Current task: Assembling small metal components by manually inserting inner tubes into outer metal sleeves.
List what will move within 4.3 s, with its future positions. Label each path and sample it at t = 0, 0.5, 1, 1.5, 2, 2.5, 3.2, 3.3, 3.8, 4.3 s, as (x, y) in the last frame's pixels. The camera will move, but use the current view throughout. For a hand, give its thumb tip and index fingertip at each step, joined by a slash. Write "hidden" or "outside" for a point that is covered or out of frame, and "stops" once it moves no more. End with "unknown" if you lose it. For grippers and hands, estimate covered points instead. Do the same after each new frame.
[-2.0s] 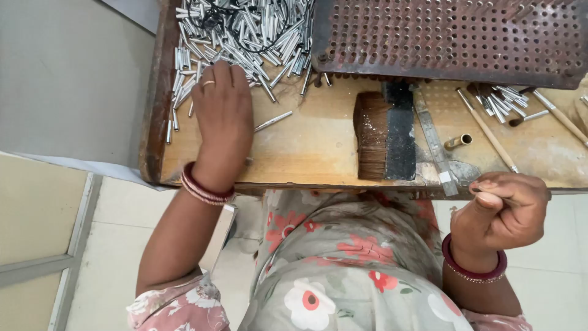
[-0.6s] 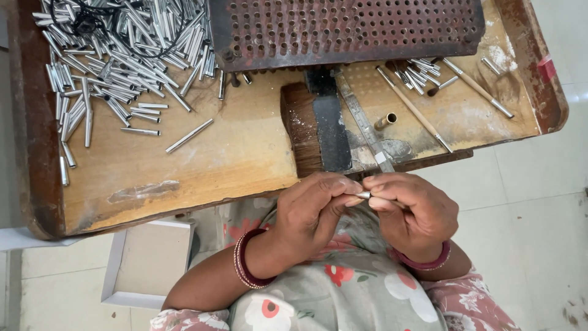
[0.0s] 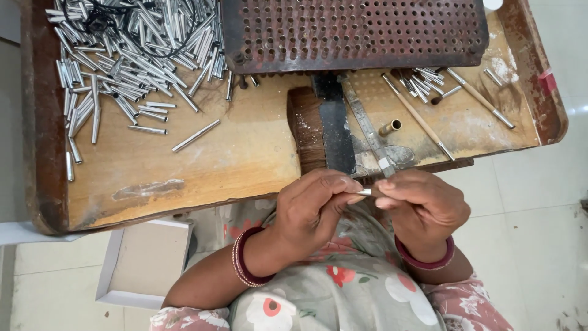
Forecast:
wooden rod with metal tip: (418, 117) (418, 117) (417, 110) (365, 178) (421, 126) (435, 118) stops
silver metal sleeve: (363, 192) (362, 194) (317, 158) (309, 151) (341, 170) (363, 206) (368, 207) (366, 198) (385, 203) (403, 192)
small tuft of brown bristles: (377, 192) hidden hidden hidden (329, 166) hidden hidden hidden (381, 194) (397, 176)
left hand: (347, 191)/(348, 184) (358, 199)/(358, 192) (326, 167)/(324, 159) (308, 157)/(312, 149) (341, 177)/(340, 173) (347, 194)/(349, 191) (351, 193)/(354, 188) (359, 202)/(360, 190) (377, 211)/(384, 200) (376, 225)/(362, 211)
right hand: (380, 208)/(389, 181) (373, 221)/(377, 182) (424, 117)/(437, 114) (386, 182)/(395, 179) (418, 141)/(427, 130) (363, 212)/(366, 195) (363, 215)/(370, 204) (357, 214)/(368, 202) (383, 217)/(397, 209) (410, 197)/(409, 190)

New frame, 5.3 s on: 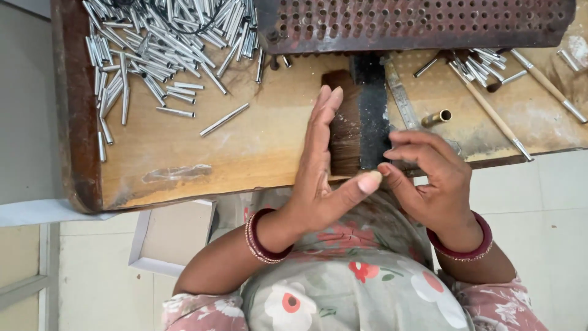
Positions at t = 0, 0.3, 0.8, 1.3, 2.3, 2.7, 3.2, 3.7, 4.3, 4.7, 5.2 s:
brass tube: (435, 119) (435, 119) (435, 119) (435, 119) (435, 119) (435, 119) (450, 117) (459, 122) (451, 123) (441, 111) (444, 111)
small tuft of brown bristles: hidden hidden (347, 149) (380, 164) (409, 171) (455, 108) hidden hidden hidden hidden hidden
left hand: (371, 178)/(332, 101) (318, 139)/(283, 96) (346, 159)/(342, 141) (360, 164)/(353, 150) (408, 176)/(400, 183) (447, 130)/(454, 58) (437, 130)/(462, 67) (338, 130)/(334, 149) (309, 118)/(299, 116) (314, 117)/(302, 106) (337, 124)/(326, 113)
right hand: (381, 166)/(391, 153) (355, 144)/(358, 132) (356, 146)/(363, 146) (395, 173)/(408, 167) (408, 186)/(416, 165) (475, 102)/(472, 106) (442, 133)/(465, 96) (433, 124)/(455, 116) (432, 123)/(452, 112) (418, 119)/(439, 111) (444, 101)/(453, 104)

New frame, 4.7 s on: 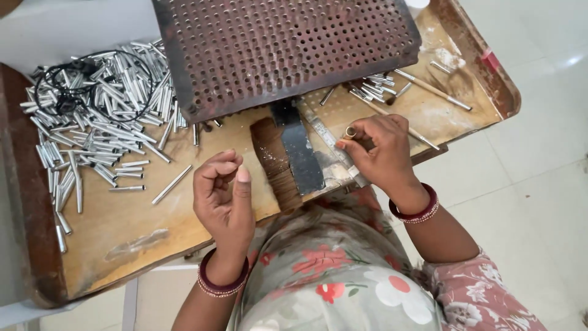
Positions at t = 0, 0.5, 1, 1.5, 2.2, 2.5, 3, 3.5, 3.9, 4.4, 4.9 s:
silver metal sleeve: (127, 188) (127, 188) (127, 188) (127, 188) (127, 188) (130, 181) (327, 209) (330, 213) (318, 211) (324, 214) (337, 206)
small tuft of brown bristles: hidden hidden (354, 181) (340, 189) (358, 180) (354, 183) (345, 207) hidden hidden hidden hidden
left hand: (241, 172)/(229, 166) (256, 175)/(243, 169) (331, 182)/(334, 171) (333, 193)/(336, 198) (109, 185)/(119, 180) (122, 184)/(114, 179) (309, 213)/(308, 203) (306, 219)/(309, 207) (304, 212)/(301, 207) (315, 219)/(309, 211) (283, 219)/(292, 211)
right hand: (339, 145)/(353, 135) (346, 128)/(356, 128) (377, 179)/(373, 175) (344, 200)/(350, 184) (364, 181)/(370, 168) (355, 175)/(362, 171) (355, 200)/(351, 195) (336, 210)/(344, 203) (359, 229)/(361, 191) (348, 267)/(334, 195) (347, 203)/(350, 194)

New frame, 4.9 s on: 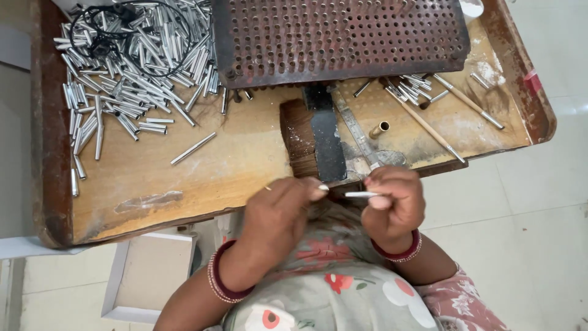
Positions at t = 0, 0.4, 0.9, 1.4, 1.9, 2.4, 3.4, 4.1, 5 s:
wooden rod with metal tip: (425, 125) (425, 125) (404, 176) (354, 184) (409, 136) stops
silver metal sleeve: (362, 194) (336, 180) (288, 158) (303, 168) (339, 194) (346, 208) (348, 202) (344, 215) (358, 206)
small tuft of brown bristles: hidden hidden hidden (289, 161) hidden hidden (343, 197) hidden (353, 200)
left hand: (304, 200)/(316, 192) (336, 190)/(337, 182) (286, 164)/(287, 157) (305, 173)/(306, 167) (336, 201)/(339, 187) (331, 196)/(332, 194) (346, 210)/(351, 201) (330, 200)/(331, 199) (359, 216)/(362, 210)
right hand: (376, 192)/(379, 185) (344, 192)/(347, 184) (406, 178)/(417, 177) (366, 188)/(374, 182) (346, 211)/(351, 182) (346, 218)/(350, 201) (348, 224)/(349, 194) (342, 219)/(347, 209) (364, 229)/(372, 212)

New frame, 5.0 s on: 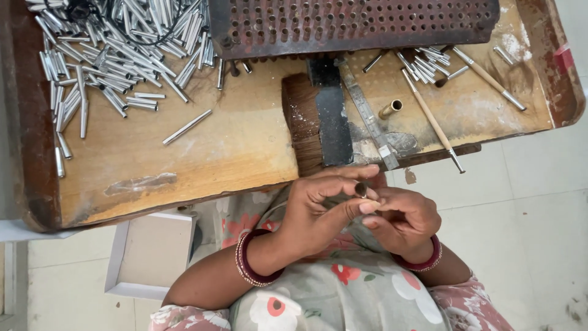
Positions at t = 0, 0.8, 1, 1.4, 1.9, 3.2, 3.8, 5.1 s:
silver metal sleeve: (366, 195) (398, 179) hidden hidden hidden hidden hidden hidden
small tuft of brown bristles: (360, 188) (391, 168) hidden hidden hidden hidden hidden hidden
left hand: (367, 205)/(371, 199) (372, 227)/(355, 212) (324, 170)/(324, 150) (317, 173)/(301, 115) (275, 152)/(231, 116) (349, 178)/(345, 183) (407, 145)/(417, 67) (277, 121)/(248, 106)
right hand: (370, 218)/(379, 201) (407, 188)/(403, 180) (463, 110)/(467, 94) (347, 172)/(355, 156) (308, 155)/(311, 144) (346, 191)/(353, 165) (419, 103)/(420, 105) (377, 109)/(394, 103)

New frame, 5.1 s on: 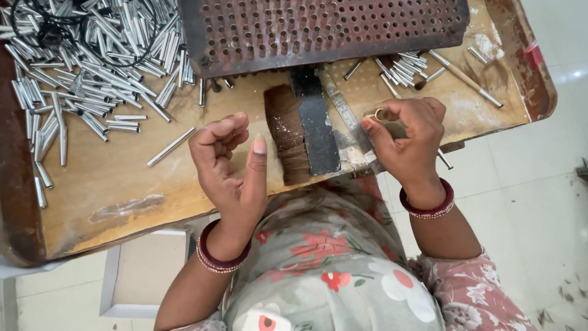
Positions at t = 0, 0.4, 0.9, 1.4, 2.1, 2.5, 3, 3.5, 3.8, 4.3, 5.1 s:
brass tube: (380, 117) (377, 117) (368, 122) stops
silver metal sleeve: (122, 129) (122, 129) (122, 129) (122, 129) (122, 129) (208, 153) (330, 188) (349, 196) (349, 204) (347, 199) (315, 186)
small tuft of brown bristles: hidden hidden (379, 108) (377, 169) (367, 184) (395, 161) (357, 186) (359, 195) hidden hidden hidden
left hand: (260, 142)/(230, 129) (264, 145)/(238, 129) (269, 142)/(251, 135) (364, 170)/(365, 168) (310, 174)/(312, 166) (125, 117)/(129, 117) (317, 196)/(321, 182) (328, 200)/(335, 188) (326, 208)/(336, 194) (337, 204)/(334, 194) (316, 191)/(316, 179)
right hand: (360, 122)/(377, 115) (363, 122)/(383, 113) (377, 104)/(386, 106) (401, 170)/(394, 164) (372, 184)/(379, 174) (407, 161)/(413, 149) (373, 182)/(368, 173) (368, 198)/(367, 188) (354, 213)/(361, 195) (359, 208)/(367, 185) (377, 155)/(388, 141)

